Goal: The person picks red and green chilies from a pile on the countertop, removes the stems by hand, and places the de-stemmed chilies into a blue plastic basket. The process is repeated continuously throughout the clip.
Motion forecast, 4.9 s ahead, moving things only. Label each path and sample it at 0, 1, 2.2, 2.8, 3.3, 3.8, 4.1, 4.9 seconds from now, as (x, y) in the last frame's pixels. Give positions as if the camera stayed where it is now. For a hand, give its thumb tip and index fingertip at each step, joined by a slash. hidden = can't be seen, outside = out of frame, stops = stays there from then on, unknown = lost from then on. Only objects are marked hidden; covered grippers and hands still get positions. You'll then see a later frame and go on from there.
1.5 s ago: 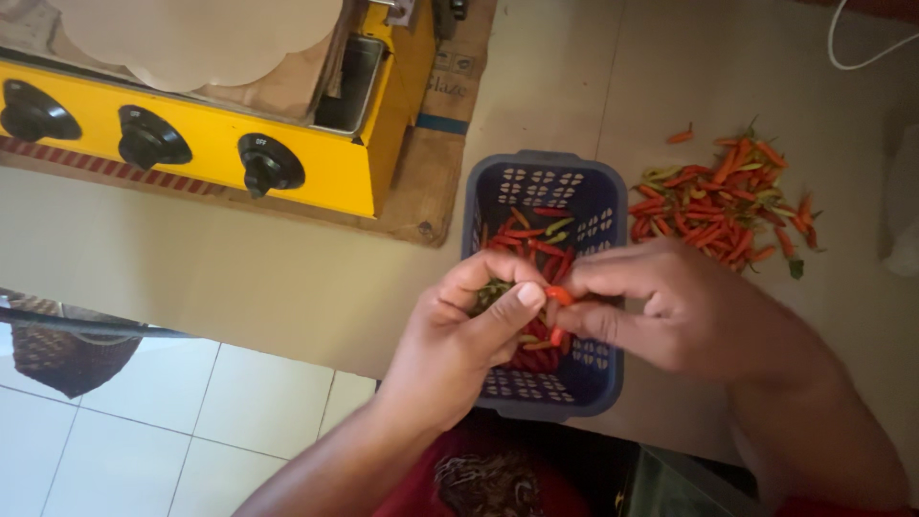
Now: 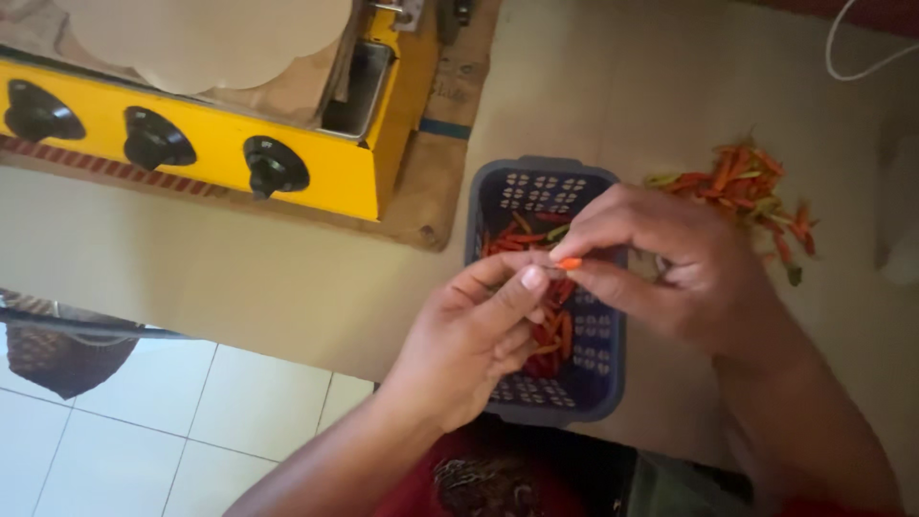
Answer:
bunch of green chili stems: hidden (455, 295) hidden hidden (530, 287) (441, 301) (452, 298) (437, 290)
long orange-red chili: hidden hidden (751, 159) (719, 178) (610, 262) hidden hidden hidden
pale green chili: hidden hidden hidden hidden hidden (675, 184) (640, 206) (538, 270)
left hand: (525, 275)/(545, 270) (433, 272)/(463, 271) (597, 222)/(601, 236) (584, 230)/(600, 226) (572, 285)/(578, 293) (428, 251)/(453, 281) (450, 257)/(467, 268) (502, 272)/(508, 276)
right hand: (581, 274)/(573, 260) (729, 161)/(720, 139) (763, 164)/(767, 147) (739, 187)/(762, 163) (641, 250)/(634, 239) (705, 148)/(696, 138) (667, 184)/(662, 170) (546, 302)/(532, 263)

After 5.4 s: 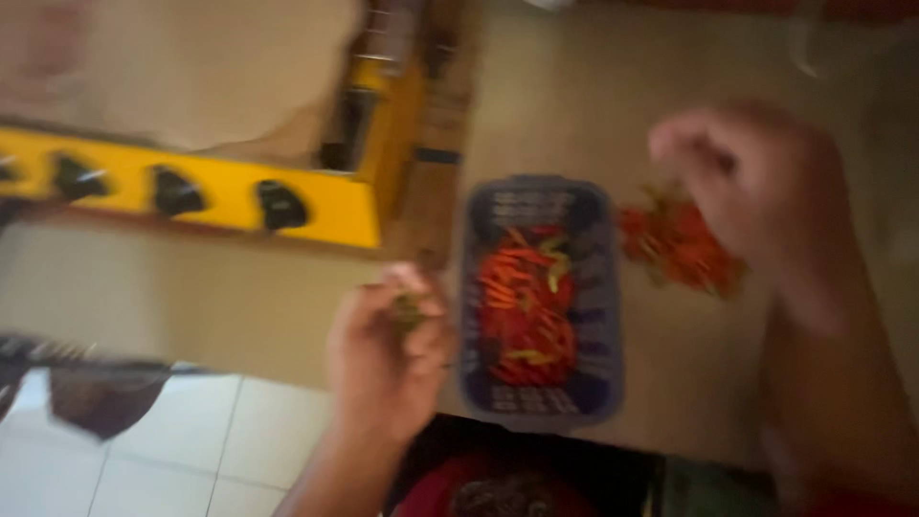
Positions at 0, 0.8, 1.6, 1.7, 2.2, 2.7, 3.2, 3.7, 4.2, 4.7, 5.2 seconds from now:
bunch of green chili stems: (406, 313) hidden (493, 315) (482, 317) (430, 323) (459, 328) (495, 303) (487, 333) (466, 314) (446, 295) (441, 329)
yellow-green chili: hidden (650, 152) (563, 251) (584, 221) (554, 257) stops
plump red chili: hidden hidden hidden hidden hidden (686, 142) (592, 271) (552, 301) (538, 291) (508, 303) hidden
left hand: (391, 281)/(409, 294) (464, 270)/(487, 268) (532, 312)/(543, 310) (506, 314)/(517, 310) (406, 276)/(439, 304) (460, 277)/(475, 289) (534, 289)/(537, 293) (531, 325)/(540, 324) (497, 314)/(509, 316) (473, 276)/(478, 286) (435, 273)/(449, 299)
right hand: (667, 152)/(671, 149) (665, 175)/(663, 147) (570, 261)/(557, 254) (590, 241)/(576, 226) (634, 219)/(637, 209) (685, 166)/(682, 118) (608, 274)/(611, 252) (570, 286)/(569, 265) (561, 272)/(556, 266) (518, 336)/(526, 321) (541, 282)/(550, 261)

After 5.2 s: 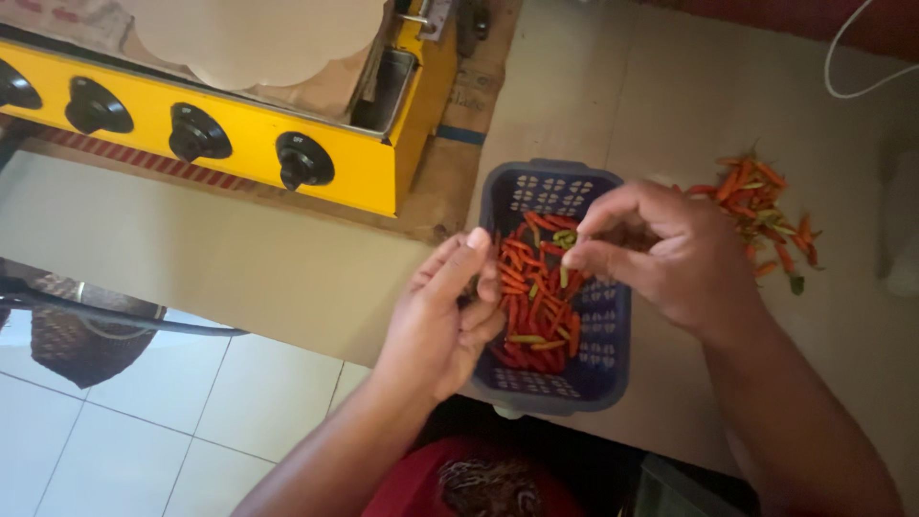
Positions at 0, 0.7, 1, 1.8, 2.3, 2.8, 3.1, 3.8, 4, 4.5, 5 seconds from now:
blue plastic basket: (553, 287) (553, 287) (553, 287) (553, 287) (553, 287) (553, 287) (553, 287) (553, 287) (553, 287) (553, 287) (647, 192)
bunch of green chili stems: (468, 292) (488, 269) (487, 264) (419, 281) (428, 291) (454, 297) (470, 276) (499, 286) (491, 287) (458, 292) (599, 373)
left hand: (468, 236)/(478, 263) (523, 260)/(530, 255) (521, 253)/(528, 253) (408, 244)/(429, 261) (421, 252)/(440, 271) (459, 258)/(467, 261) (502, 258)/(511, 264) (540, 275)/(529, 293) (491, 234)/(510, 273) (450, 236)/(468, 277) (606, 315)/(606, 364)
right hand: (573, 257)/(584, 238) (561, 251)/(562, 252) (564, 269)/(571, 250) (632, 302)/(627, 296) (627, 311)/(614, 302) (617, 270)/(623, 270) (550, 269)/(541, 251) (605, 236)/(605, 227) (593, 238)/(601, 224) (583, 347)/(585, 299) (650, 316)/(654, 284)

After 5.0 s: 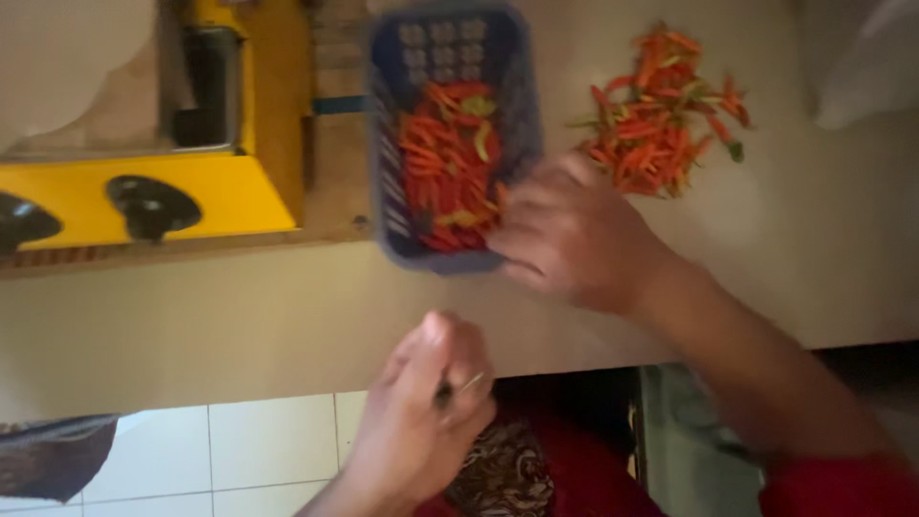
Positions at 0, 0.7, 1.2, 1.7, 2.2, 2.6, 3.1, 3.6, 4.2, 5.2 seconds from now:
blue plastic basket: (454, 136) (367, 117) stops
bunch of green chili stems: (445, 392) hidden hidden (704, 196) stops
left hand: (433, 320)/(455, 371) (724, 252)/(738, 243) (566, 219)/(581, 196) (546, 172)/(534, 130) (529, 161)/(527, 154) (522, 152)/(520, 143) (526, 155)/(519, 146) (528, 155)/(525, 149) (532, 159)/(528, 160) (536, 155)/(530, 152)
right hand: (503, 274)/(492, 240) (790, 175)/(780, 188) (578, 162)/(593, 109) (581, 138)/(581, 114) (569, 136)/(566, 124) (564, 148)/(566, 135) (546, 131)/(546, 124) (546, 119)/(540, 121) (558, 115)/(550, 112) (541, 105)/(544, 106)

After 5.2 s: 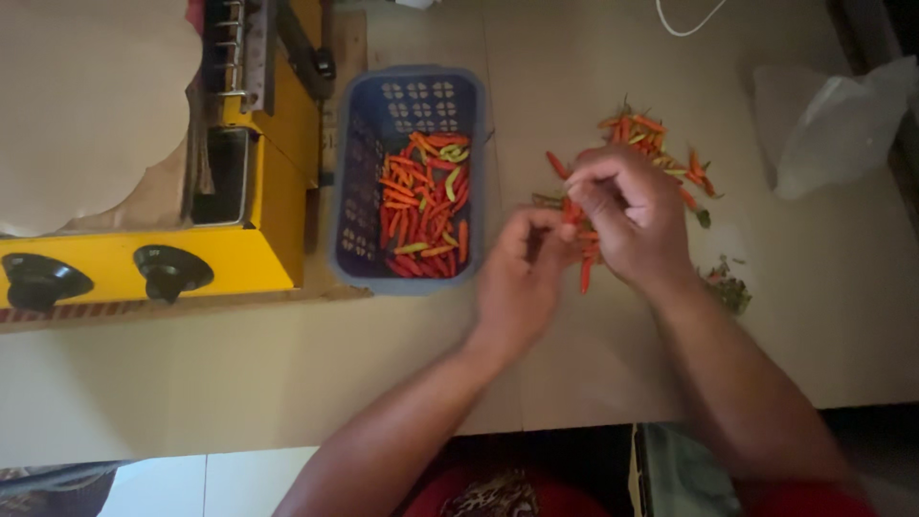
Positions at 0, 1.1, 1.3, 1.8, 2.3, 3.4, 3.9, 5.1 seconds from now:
slender red chili: (556, 164) (562, 159) (565, 169) (469, 166) hidden hidden hidden hidden
orange chili: hidden hidden hidden hidden hidden (603, 163) (565, 167) hidden
left hand: (570, 231)/(566, 227) (535, 183)/(554, 141) (559, 178)/(557, 165) (462, 177)/(457, 155) (484, 175)/(473, 154) (545, 184)/(543, 171) (538, 178)/(536, 164) (572, 206)/(568, 192)
right hand: (577, 188)/(580, 189) (580, 173)/(580, 161) (583, 170)/(586, 169) (586, 165)/(586, 170) (545, 231)/(561, 217) (631, 142)/(624, 142) (579, 180)/(574, 174) (545, 218)/(551, 155)

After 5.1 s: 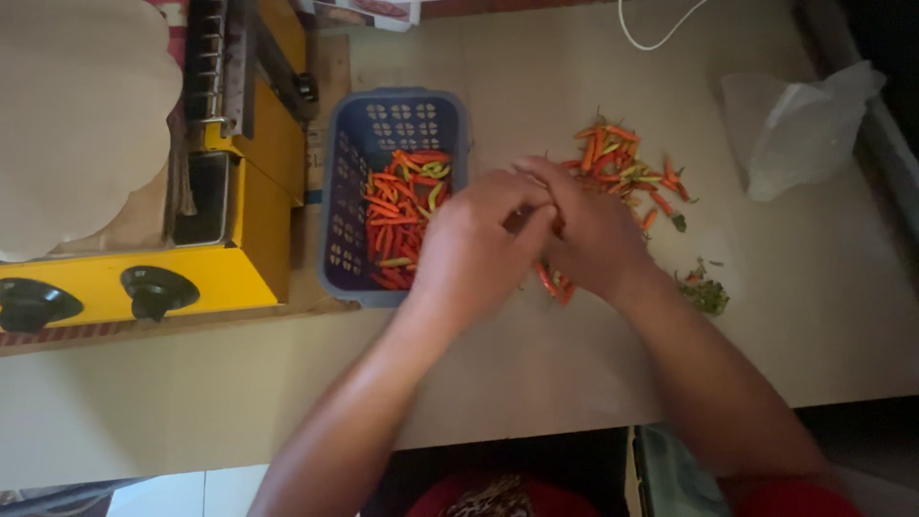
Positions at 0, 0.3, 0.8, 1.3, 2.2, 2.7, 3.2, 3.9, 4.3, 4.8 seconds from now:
short red chili: hidden (525, 205) (487, 198) hidden hidden hidden hidden hidden hidden hidden
orange chili: hidden hidden hidden (567, 197) (509, 228) hidden hidden hidden hidden hidden
red chili: hidden hidden hidden hidden hidden hidden (443, 245) (430, 224) (387, 231) hidden
left hand: (545, 214)/(541, 201) (509, 207)/(501, 207) (440, 213)/(435, 219) (549, 239)/(538, 198) (491, 245)/(485, 250) (450, 338)/(436, 312) (453, 246)/(438, 226) (410, 241)/(413, 224) (395, 237)/(377, 217) (479, 228)/(461, 209)
right hand: (524, 227)/(526, 167) (526, 216)/(530, 203) (490, 210)/(504, 162) (583, 133)/(538, 166) (525, 209)/(527, 212) (475, 157)/(455, 125) (437, 218)/(409, 192) (489, 167)/(485, 178) (513, 224)/(509, 228) (496, 223)/(502, 200)

